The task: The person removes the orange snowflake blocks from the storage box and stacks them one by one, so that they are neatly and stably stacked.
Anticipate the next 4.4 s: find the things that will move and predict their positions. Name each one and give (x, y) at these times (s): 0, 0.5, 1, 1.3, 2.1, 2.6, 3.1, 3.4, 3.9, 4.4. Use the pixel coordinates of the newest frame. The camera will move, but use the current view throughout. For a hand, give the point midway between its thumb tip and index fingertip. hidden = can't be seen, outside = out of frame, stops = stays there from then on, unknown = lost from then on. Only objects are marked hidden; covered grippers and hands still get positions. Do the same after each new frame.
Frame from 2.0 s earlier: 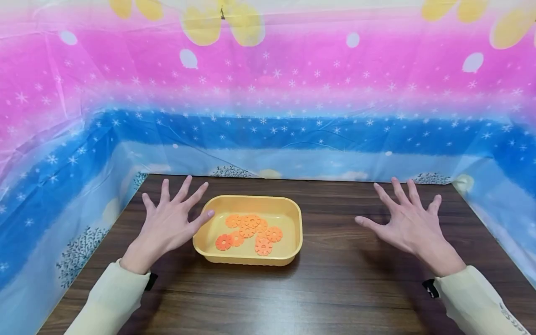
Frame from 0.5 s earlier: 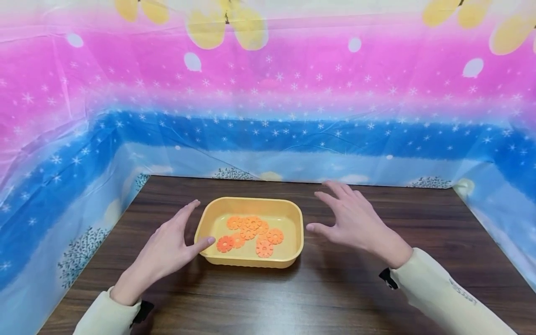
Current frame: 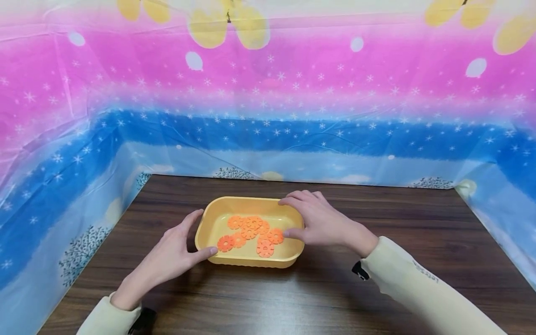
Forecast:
right hand: (275, 217) (258, 229) (256, 236) stops

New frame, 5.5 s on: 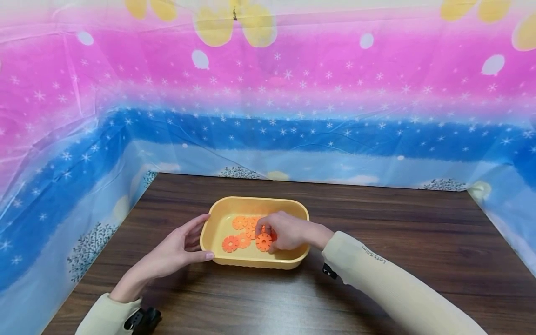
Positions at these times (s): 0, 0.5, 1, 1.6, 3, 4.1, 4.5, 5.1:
orange snowflake block: (264, 242) (264, 239) (266, 230) (284, 219) (348, 226) (355, 231) stops
right hand: (259, 242) (258, 237) (261, 229) (278, 216) (340, 223) (346, 229) stops

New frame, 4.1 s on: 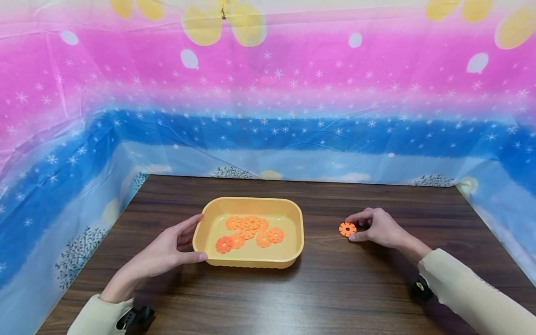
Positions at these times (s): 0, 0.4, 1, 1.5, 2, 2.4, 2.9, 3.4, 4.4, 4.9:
right hand: (339, 227) (339, 227) (339, 227) (340, 226) (327, 223) (302, 222) (271, 223) (257, 228) (256, 239) (252, 242)

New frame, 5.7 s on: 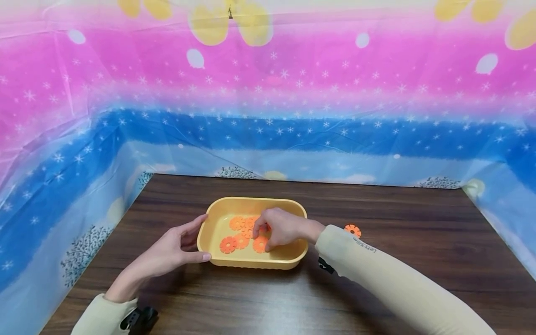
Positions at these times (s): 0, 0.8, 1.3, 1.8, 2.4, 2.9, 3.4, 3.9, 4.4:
orange snowflake block: (261, 245) (261, 245) (261, 245) (261, 242) (261, 241) (260, 234) (274, 227) (300, 223) (324, 223)
right hand: (256, 242) (256, 242) (257, 241) (256, 241) (256, 239) (255, 232) (269, 226) (293, 222) (317, 221)

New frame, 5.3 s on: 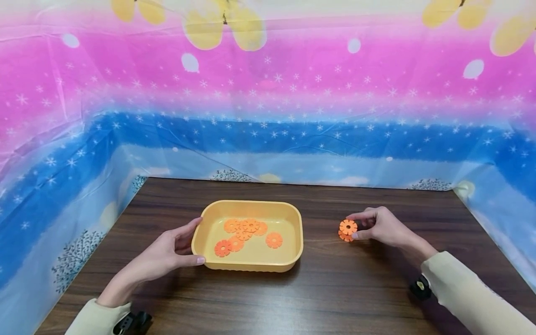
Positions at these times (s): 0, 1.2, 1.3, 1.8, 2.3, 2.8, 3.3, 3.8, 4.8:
right hand: (341, 224) (339, 230) (339, 230) (338, 231) (339, 231) (339, 231) (338, 229) (314, 225) (261, 233)

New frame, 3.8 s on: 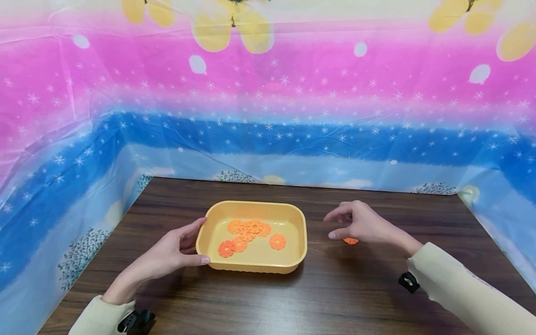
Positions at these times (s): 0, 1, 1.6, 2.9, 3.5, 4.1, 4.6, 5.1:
orange snowflake block: (277, 242) (277, 242) (277, 242) (259, 247) stops
right hand: (318, 227) (265, 234) (265, 240) (252, 244) stops

